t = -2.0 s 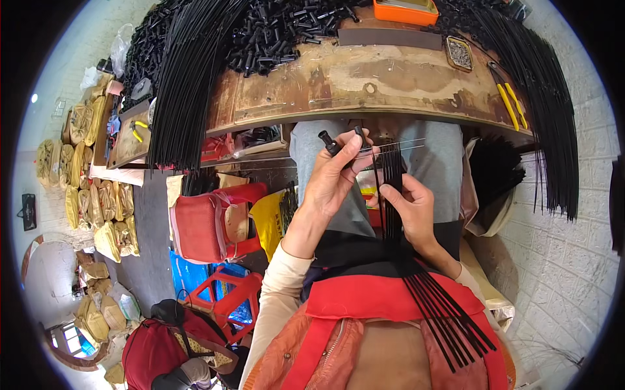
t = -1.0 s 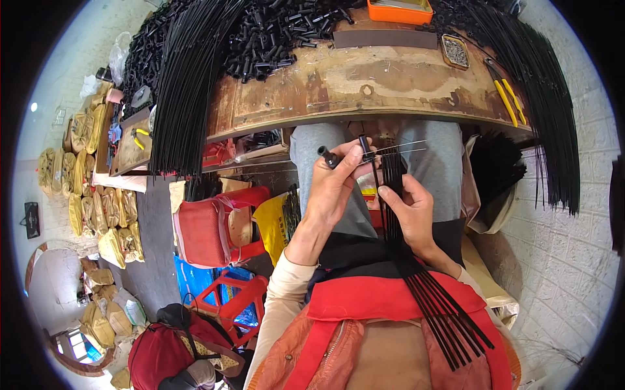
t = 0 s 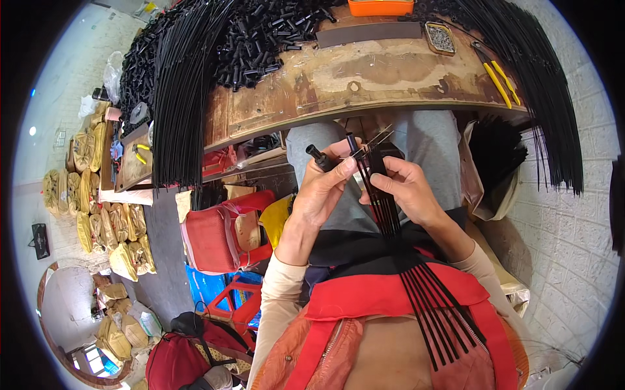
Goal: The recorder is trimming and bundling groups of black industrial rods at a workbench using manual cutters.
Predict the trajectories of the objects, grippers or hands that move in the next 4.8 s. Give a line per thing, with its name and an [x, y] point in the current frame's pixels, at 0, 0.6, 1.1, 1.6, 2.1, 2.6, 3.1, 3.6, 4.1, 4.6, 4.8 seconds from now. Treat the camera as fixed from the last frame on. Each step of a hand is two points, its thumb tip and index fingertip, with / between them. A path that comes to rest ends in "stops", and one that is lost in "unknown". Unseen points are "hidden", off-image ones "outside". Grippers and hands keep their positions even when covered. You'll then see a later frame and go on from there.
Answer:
black plastic runner sleeve: [320, 159] [327, 165] [323, 161] [350, 123] [342, 117] [342, 122] [342, 116] [348, 122] [339, 127] [339, 132] [335, 135]
left hand: [352, 163]/[355, 141] [350, 165]/[368, 152] [338, 147]/[351, 123] [356, 133]/[357, 120] [350, 129]/[346, 110] [350, 134]/[348, 117] [347, 128]/[343, 110] [349, 134]/[359, 117] [341, 140]/[342, 121] [349, 162]/[312, 118] [344, 162]/[312, 115]
right hand: [373, 178]/[367, 175] [374, 185]/[363, 178] [375, 180]/[364, 168] [374, 179]/[363, 168] [372, 180]/[361, 167] [371, 179]/[360, 166] [371, 177]/[359, 163] [375, 177]/[361, 162] [370, 178]/[356, 164] [368, 178]/[355, 167] [367, 181]/[354, 170]

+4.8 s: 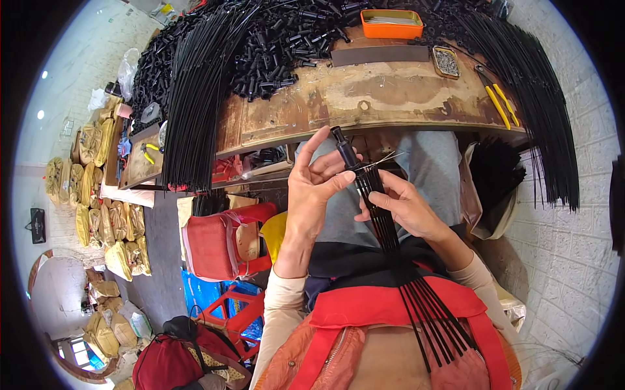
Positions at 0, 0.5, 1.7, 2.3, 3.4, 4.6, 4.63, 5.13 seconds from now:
bundle of thin black rods: [391, 249] [391, 247] [350, 188] [347, 191] [345, 181] [347, 178] [347, 179] [351, 188]
black plastic runner sleeve: [345, 149] [358, 147] [321, 135] [314, 141] [328, 114] [325, 124] [324, 123] [325, 128]
left hand: [352, 175]/[325, 129] [362, 175]/[358, 141] [332, 162]/[332, 141] [322, 162]/[330, 140] [349, 151]/[345, 139] [355, 154]/[356, 148] [355, 154]/[356, 150] [357, 159]/[358, 150]
right hand: [373, 194]/[361, 183] [379, 191]/[366, 182] [353, 178]/[348, 174] [348, 178]/[345, 176] [350, 165]/[355, 154] [356, 166]/[354, 164] [355, 166]/[353, 164] [358, 173]/[354, 165]

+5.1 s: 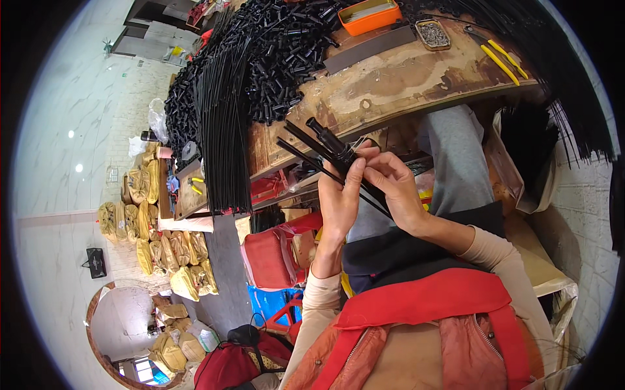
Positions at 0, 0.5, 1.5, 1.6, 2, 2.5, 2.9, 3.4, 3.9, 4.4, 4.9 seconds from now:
bundle of thin black rods: [363, 186] [359, 186] [372, 185] [370, 172] [384, 173] [378, 183] [384, 188] [380, 181] [380, 179] [381, 183] [379, 186]
black plastic runner sleeve: [327, 137] [326, 137] [333, 132] [330, 131] [372, 136] [365, 133] [375, 136] [371, 130] [370, 129] [375, 134] [370, 141]
yellow-handled cutters: [495, 53] [495, 53] [495, 53] [495, 53] [488, 50] [461, 153] [440, 172] [439, 149] [437, 155] [445, 177] [436, 179]
left hand: [361, 159]/[362, 149] [360, 160]/[360, 153] [363, 154]/[372, 150] [362, 150]/[374, 146] [396, 162]/[398, 155] [395, 164]/[400, 154] [400, 170]/[410, 153] [398, 166]/[404, 142] [394, 160]/[402, 140] [392, 169]/[406, 145] [388, 173]/[402, 161]
right hand: [368, 171]/[365, 164] [366, 171]/[370, 173] [369, 168]/[370, 159] [381, 166]/[378, 157] [489, 60]/[497, 46] [457, 157]/[447, 146] [438, 182]/[423, 159] [450, 174]/[451, 140] [455, 177]/[458, 148] [458, 209]/[451, 178] [437, 190]/[449, 193]

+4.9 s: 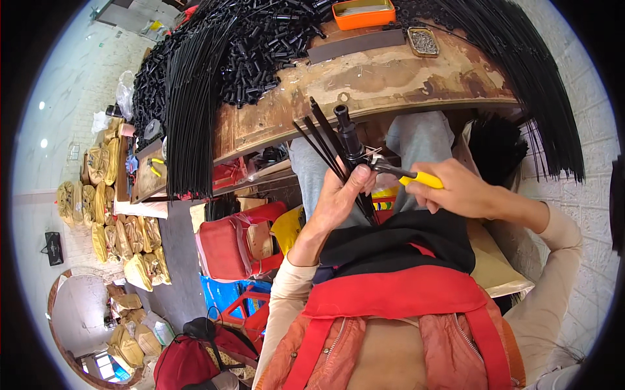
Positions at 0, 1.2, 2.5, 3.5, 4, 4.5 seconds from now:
black plastic runner sleeve: [348, 133] [343, 131] [341, 129] [361, 146] [353, 135] [347, 136]
yellow-handled cutters: [410, 176] [408, 172] [410, 146] [422, 187] [413, 174] [406, 177]
left hand: [363, 166]/[377, 156] [363, 162]/[370, 160] [364, 160]/[367, 160] [388, 187]/[387, 145] [376, 169]/[382, 143] [371, 169]/[381, 147]
right hand: [411, 187]/[420, 191] [412, 181]/[428, 186] [431, 149]/[396, 118] [435, 217]/[437, 188] [439, 189]/[432, 164] [439, 207]/[417, 179]

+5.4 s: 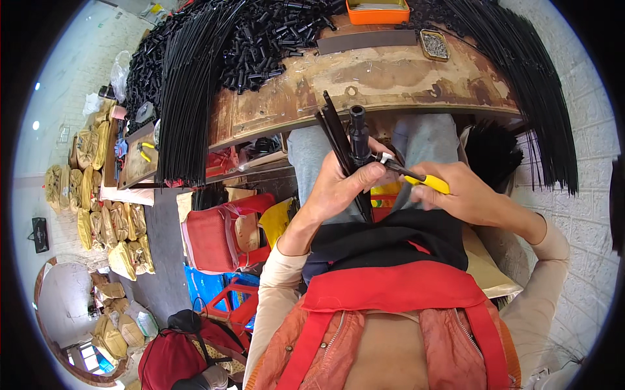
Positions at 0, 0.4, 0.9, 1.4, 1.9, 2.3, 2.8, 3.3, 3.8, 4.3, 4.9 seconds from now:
bundle of thin black rods: [353, 171] [356, 165] [355, 152] [361, 150] [358, 155] [354, 170] [356, 168] [359, 168] [362, 167] [363, 170] [236, 175]
black plastic runner sleeve: [358, 133] [362, 125] [354, 114] [363, 112] [364, 118] [364, 134] [366, 132] [365, 131] [373, 129] [377, 138] [176, 160]
yellow-handled cutters: [415, 176] [417, 174] [434, 53] [434, 28] [437, 119] [429, 142] [426, 141] [434, 176] [427, 178] [438, 181] [450, 79]
left hand: [383, 168]/[388, 156] [387, 157]/[382, 148] [362, 132]/[379, 121] [374, 133]/[388, 127] [355, 141]/[385, 120] [350, 155]/[387, 127] [360, 154]/[388, 127] [347, 142]/[385, 140] [361, 148]/[392, 152] [364, 154]/[395, 156] [177, 165]/[209, 125]
right hand: [424, 186]/[415, 169] [415, 185]/[420, 197] [448, 60]/[443, 52] [439, 39]/[441, 38] [402, 136]/[399, 131] [389, 164]/[387, 156] [391, 161]/[390, 153] [431, 186]/[435, 185] [429, 185]/[420, 188] [438, 193]/[437, 194] [427, 120]/[432, 105]

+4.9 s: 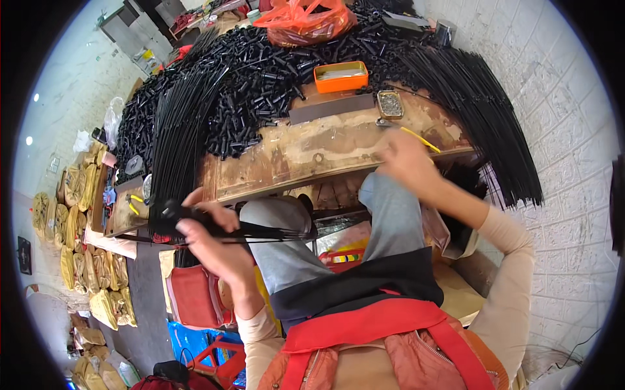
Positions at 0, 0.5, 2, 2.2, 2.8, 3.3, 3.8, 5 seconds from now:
bundle of thin black rods: [225, 232] [394, 202] [348, 240] [349, 240] [350, 224] [345, 206] [356, 209] [355, 231]
small black plastic cap: hidden hidden hidden hidden hidden [378, 75] [368, 145] [368, 186]
left hand: [178, 220]/[202, 189] [268, 210]/[292, 198] [346, 229]/[343, 222] [342, 232]/[344, 227] [344, 219]/[345, 209] [347, 202]/[337, 193] [367, 198]/[358, 188] [366, 209]/[368, 191]
right hand: [386, 177]/[389, 162] [464, 201]/[467, 180] [355, 240]/[367, 224] [360, 241]/[365, 224] [362, 199]/[359, 190] [376, 79]/[379, 74] [377, 144]/[364, 132] [374, 183]/[371, 179]

